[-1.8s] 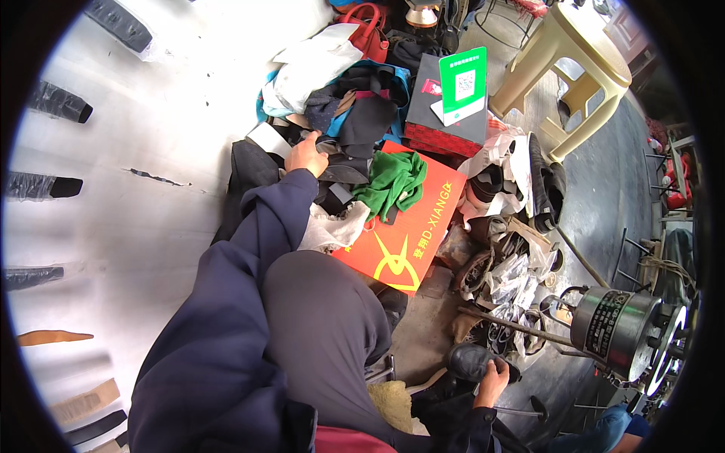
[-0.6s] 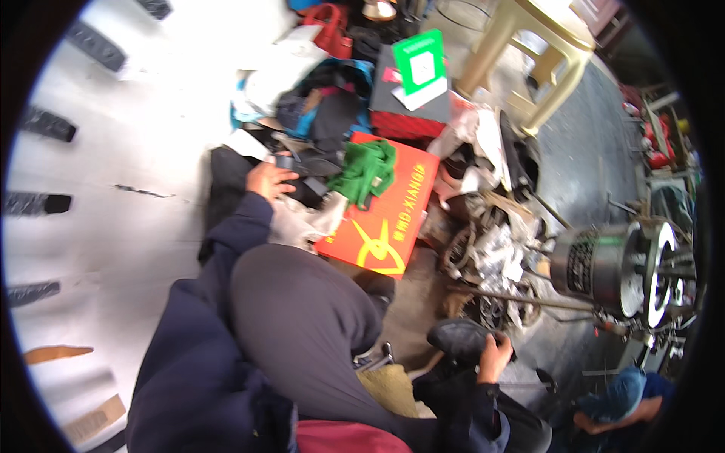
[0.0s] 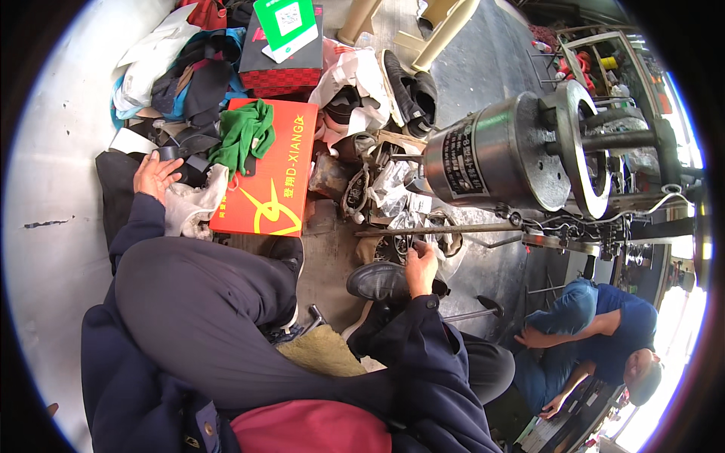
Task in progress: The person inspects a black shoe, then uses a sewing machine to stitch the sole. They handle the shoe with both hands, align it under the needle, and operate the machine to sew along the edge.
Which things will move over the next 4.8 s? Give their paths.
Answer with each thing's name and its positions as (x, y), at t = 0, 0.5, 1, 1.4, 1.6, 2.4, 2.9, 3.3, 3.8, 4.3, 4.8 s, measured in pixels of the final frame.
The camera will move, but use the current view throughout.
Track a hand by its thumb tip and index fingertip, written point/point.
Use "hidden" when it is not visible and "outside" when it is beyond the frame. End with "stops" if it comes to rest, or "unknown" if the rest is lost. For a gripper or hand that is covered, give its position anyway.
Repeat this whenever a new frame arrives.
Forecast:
metal scissors: hidden hidden (424, 294) (225, 193) (213, 192) (200, 175) (221, 180) (312, 255) (361, 358) (401, 350) (336, 360)
black leather strip: (171, 153) (179, 157) (186, 152) (189, 152) (188, 154) (188, 154) (203, 142) hidden hidden hidden hidden
small black leather patch: hidden hidden hidden hidden hidden hidden (182, 159) (139, 182) (319, 385) (348, 365) (324, 337)
left hand: (155, 152)/(162, 153) (166, 160)/(170, 157) (176, 158)/(180, 159) (174, 159)/(179, 163) (175, 161)/(180, 165) (176, 164)/(181, 167) (176, 164)/(178, 165) (132, 185)/(135, 185) (313, 385)/(315, 383) (343, 368)/(344, 358) (316, 335)/(315, 334)
right hand: (409, 249)/(415, 243) (413, 237)/(422, 232) (410, 298)/(418, 291) (218, 198)/(232, 223) (202, 186)/(218, 215) (188, 175)/(212, 198) (212, 200)/(225, 201) (295, 274)/(304, 262) (326, 379)/(332, 372) (357, 368)/(365, 355) (323, 384)/(322, 363)

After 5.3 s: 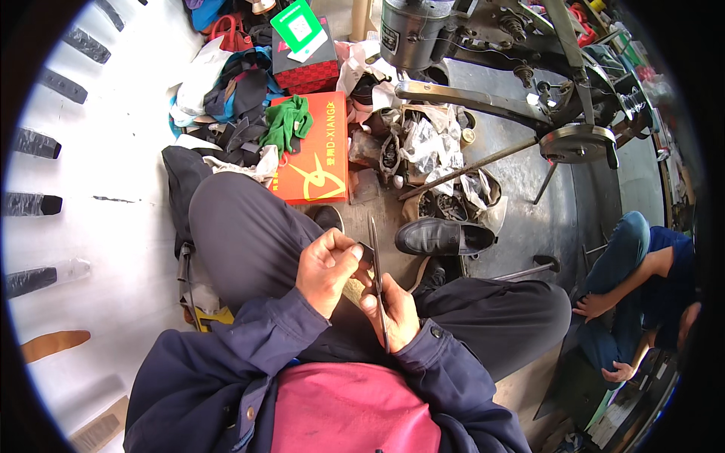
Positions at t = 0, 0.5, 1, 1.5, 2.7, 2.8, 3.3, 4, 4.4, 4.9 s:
metal scissors: (378, 283) (384, 289) (383, 286) (381, 286) (429, 255) (424, 257) (400, 250) (380, 275) stops
small black leather patch: (366, 254) (362, 251) (365, 256) (366, 261) (372, 274) (371, 275) (353, 255) (359, 253) (362, 253) (367, 263)
left hand: (358, 249)/(355, 253) (359, 246)/(358, 247) (359, 253)/(359, 255) (363, 257)/(362, 260) (372, 281)/(367, 282) (368, 281)/(361, 285) (350, 257)/(351, 263) (356, 254)/(358, 258) (357, 254)/(360, 257) (361, 258)/(364, 265)
right hand: (360, 297)/(364, 282) (364, 305)/(375, 295) (365, 302)/(383, 299) (364, 301)/(374, 288) (386, 273)/(395, 266) (382, 274)/(392, 267) (388, 281)/(404, 271) (370, 296)/(356, 274) (364, 295)/(360, 275) (372, 299)/(371, 289)

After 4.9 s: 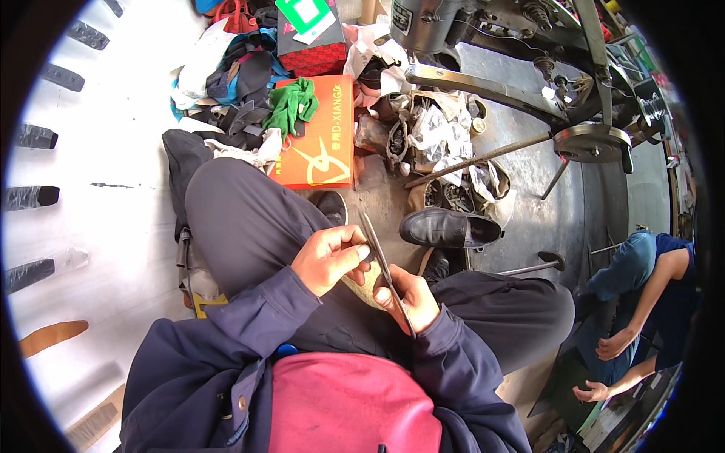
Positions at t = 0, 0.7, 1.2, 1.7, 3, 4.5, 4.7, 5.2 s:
black leather shoe: (450, 229) (450, 229) (450, 229) (450, 229) (450, 229) (428, 199) (391, 193) (397, 231)
metal scissors: (385, 272) (384, 280) (384, 275) (393, 242) (333, 135) stops
left hand: (364, 249)/(366, 256) (365, 262)/(363, 266) (366, 254)/(366, 259) (363, 243)/(360, 252) (376, 250)/(390, 265) (340, 179)/(349, 162) (310, 162)/(347, 144) (332, 165)/(380, 172)
right hand: (373, 293)/(373, 281) (365, 304)/(380, 289) (370, 294)/(371, 277) (378, 260)/(389, 260) (382, 270)/(382, 257) (455, 202)/(447, 199) (444, 203)/(423, 192) (443, 246)/(398, 198)

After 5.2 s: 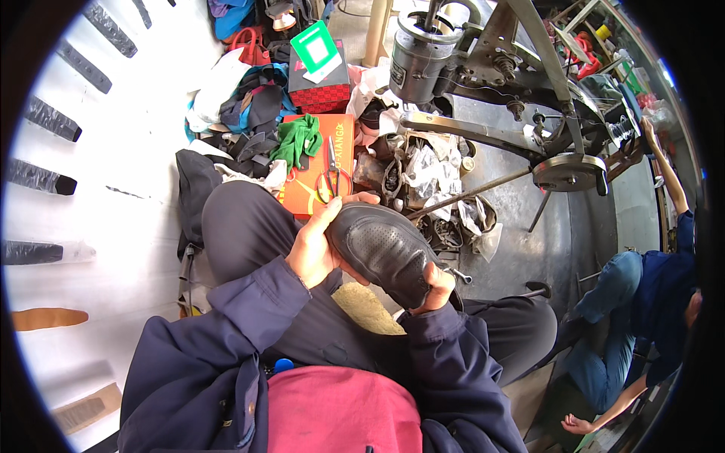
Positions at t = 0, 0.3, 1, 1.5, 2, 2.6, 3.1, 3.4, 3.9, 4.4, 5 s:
black leather shoe: (389, 254) (388, 254) (388, 255) (388, 255) (394, 256) (397, 256) (397, 256) (396, 256) (398, 253) (393, 236) (336, 142)
left hand: (335, 195)/(376, 203) (335, 194)/(376, 203) (337, 196)/(376, 204) (342, 202)/(363, 202) (355, 236)/(367, 211) (354, 247)/(368, 209) (352, 249)/(366, 211) (352, 252)/(366, 211) (352, 247)/(368, 211) (350, 238)/(360, 200) (300, 186)/(277, 157)

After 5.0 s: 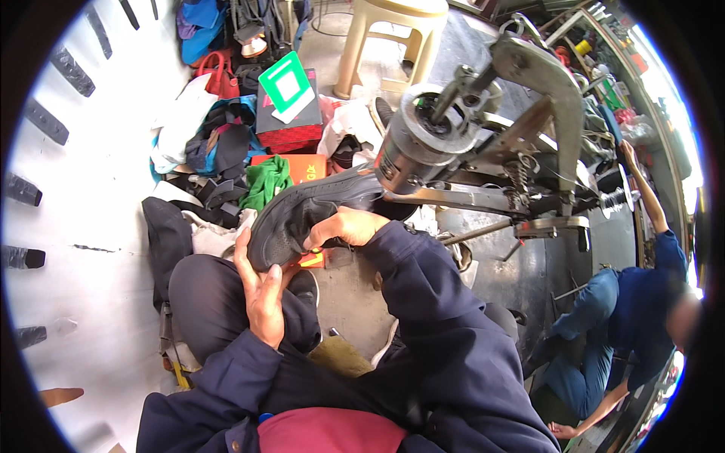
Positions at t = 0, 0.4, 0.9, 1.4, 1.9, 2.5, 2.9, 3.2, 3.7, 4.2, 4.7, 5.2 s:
black leather shoe: (312, 213) (328, 205) (322, 196) (323, 199) (344, 210) (405, 220) (418, 220) (420, 223) (426, 227) (433, 231) (431, 225) (428, 223)
left hand: (276, 264)/(248, 226) (299, 248)/(269, 203) (295, 240)/(263, 193) (300, 235)/(269, 192) (322, 247)/(293, 197) (361, 244)/(349, 186) (367, 224)/(364, 181) (370, 223)/(354, 179) (377, 216)/(365, 166) (379, 214)/(375, 174) (376, 202)/(381, 215) (379, 202)/(384, 212)
right hand: (311, 242)/(305, 247) (342, 236)/(333, 238) (329, 231)/(320, 235) (333, 231)/(324, 236) (363, 245)/(344, 235) (420, 228)/(390, 212) (438, 229)/(404, 209) (454, 232)/(414, 208) (463, 234)/(439, 226) (461, 224)/(423, 221) (455, 211)/(426, 207) (457, 205)/(425, 201)

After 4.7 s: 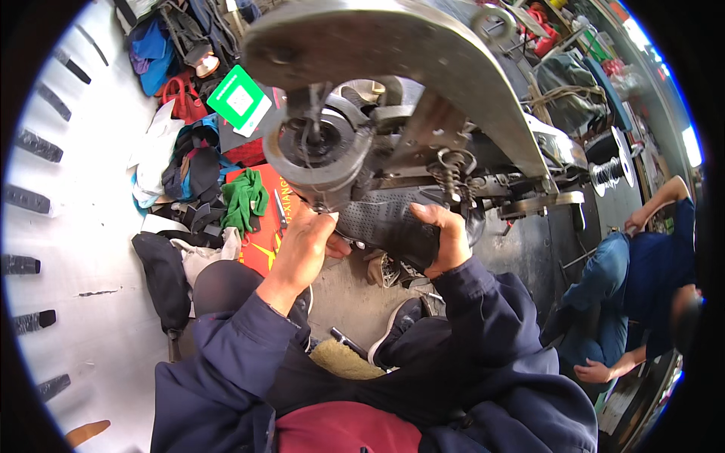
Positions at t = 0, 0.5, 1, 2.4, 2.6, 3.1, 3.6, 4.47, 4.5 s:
black leather shoe: (397, 224) (393, 223) (398, 222) (404, 206) stops
left hand: (332, 210)/(345, 221) (335, 210)/(347, 217) (333, 212)/(341, 239) (341, 202)/(345, 179) (341, 201)/(338, 174) (341, 203)/(341, 176) (345, 209)/(333, 173) stops
right hand: (419, 206)/(389, 205) (421, 200)/(388, 199) (422, 202)/(394, 197) (467, 189)/(472, 179) (440, 169)/(445, 156) (456, 153)/(451, 138) (561, 212)/(564, 205) (513, 215)/(511, 226) (507, 216)/(506, 227)

